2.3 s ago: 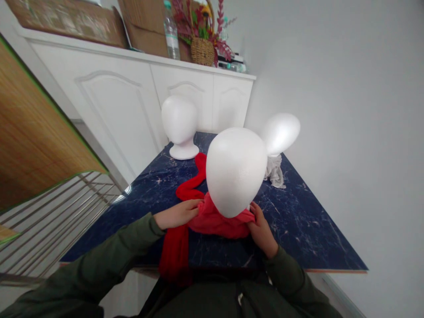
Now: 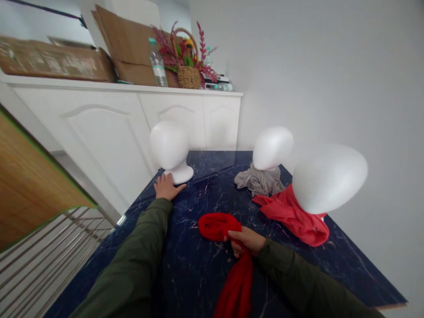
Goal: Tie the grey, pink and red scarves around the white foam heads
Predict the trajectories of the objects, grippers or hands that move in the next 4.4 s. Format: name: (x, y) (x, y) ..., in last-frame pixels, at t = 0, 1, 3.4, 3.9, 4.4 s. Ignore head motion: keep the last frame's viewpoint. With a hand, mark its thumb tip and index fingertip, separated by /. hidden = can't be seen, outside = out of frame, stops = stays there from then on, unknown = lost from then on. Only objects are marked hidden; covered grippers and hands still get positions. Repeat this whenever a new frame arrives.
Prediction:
white foam head: (170, 150) (169, 150) (204, 197) stops
red scarf: (232, 238) (233, 236) (218, 317) (231, 198) (241, 146)
left hand: (183, 183)/(170, 173) (182, 177)/(168, 173) (147, 286)/(165, 276) outside/(26, 142) (60, 80)/(80, 76)
right hand: (228, 230)/(225, 240) (230, 226)/(227, 240) outside/(224, 277) (261, 215)/(247, 208) (277, 169)/(269, 170)

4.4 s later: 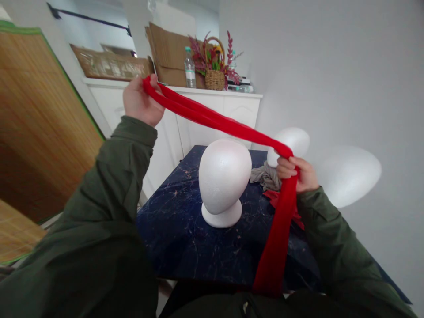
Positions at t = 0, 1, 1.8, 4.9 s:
red scarf: (258, 139) (247, 215) (219, 222) hidden
left hand: (138, 85)/(152, 82) (211, 234)/(215, 226) (232, 234)/(239, 219) (280, 254)/(282, 228)
right hand: (287, 158)/(281, 159) (251, 232)/(251, 228) (221, 237)/(228, 232) unknown

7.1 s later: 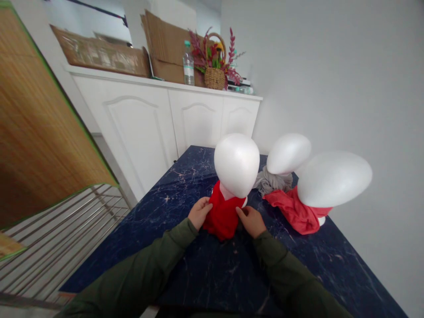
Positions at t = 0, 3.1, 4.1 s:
white foam head: (237, 169) (187, 143) (189, 146)
red scarf: (223, 215) (228, 227) (223, 217)
left hand: (215, 205)/(214, 205) (196, 171)/(178, 162) (222, 228)/(219, 225)
right hand: (237, 209)/(239, 216) (247, 223)/(243, 232) (327, 215)/(332, 215)

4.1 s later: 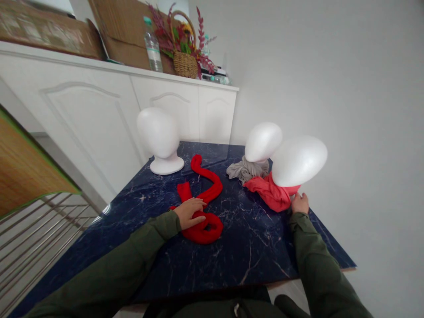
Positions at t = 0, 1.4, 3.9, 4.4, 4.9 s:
white foam head: (297, 164) (281, 163) (203, 187) (129, 159) (132, 156)
pink scarf: (271, 192) (263, 192) hidden (229, 206) (231, 204)
red scarf: (204, 208) (192, 219) stops
left hand: (204, 218)/(202, 216) (226, 216)/(225, 212) (178, 200)/(180, 189) (145, 186)/(125, 176) (143, 194)/(109, 184)
right hand: (298, 194)/(301, 193) (287, 188)/(283, 190) unknown

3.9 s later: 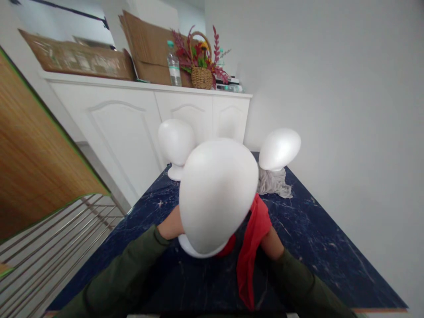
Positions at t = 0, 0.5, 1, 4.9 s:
white foam head: (217, 196) (149, 167) (152, 164) (153, 164)
white foam head: (278, 150) (278, 150) (278, 150) (283, 167)
pink scarf: hidden (234, 216) (237, 290) (237, 290)
grey scarf: (274, 183) (274, 183) (274, 183) (249, 228)
left hand: (193, 208)/(195, 197) (163, 192)/(147, 182) (161, 199)/(133, 189) (232, 189)/(235, 190)

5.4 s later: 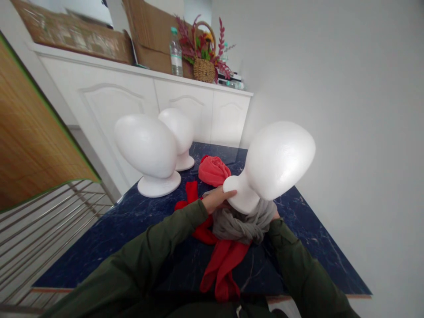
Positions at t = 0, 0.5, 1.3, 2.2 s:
white foam head: (275, 165) (180, 187) (98, 201) (98, 200)
grey scarf: (236, 219) (233, 220) (233, 227) (227, 227)
left hand: (237, 191)/(238, 188) (158, 223)/(166, 216) (104, 247)/(105, 239) (238, 208)/(239, 202)

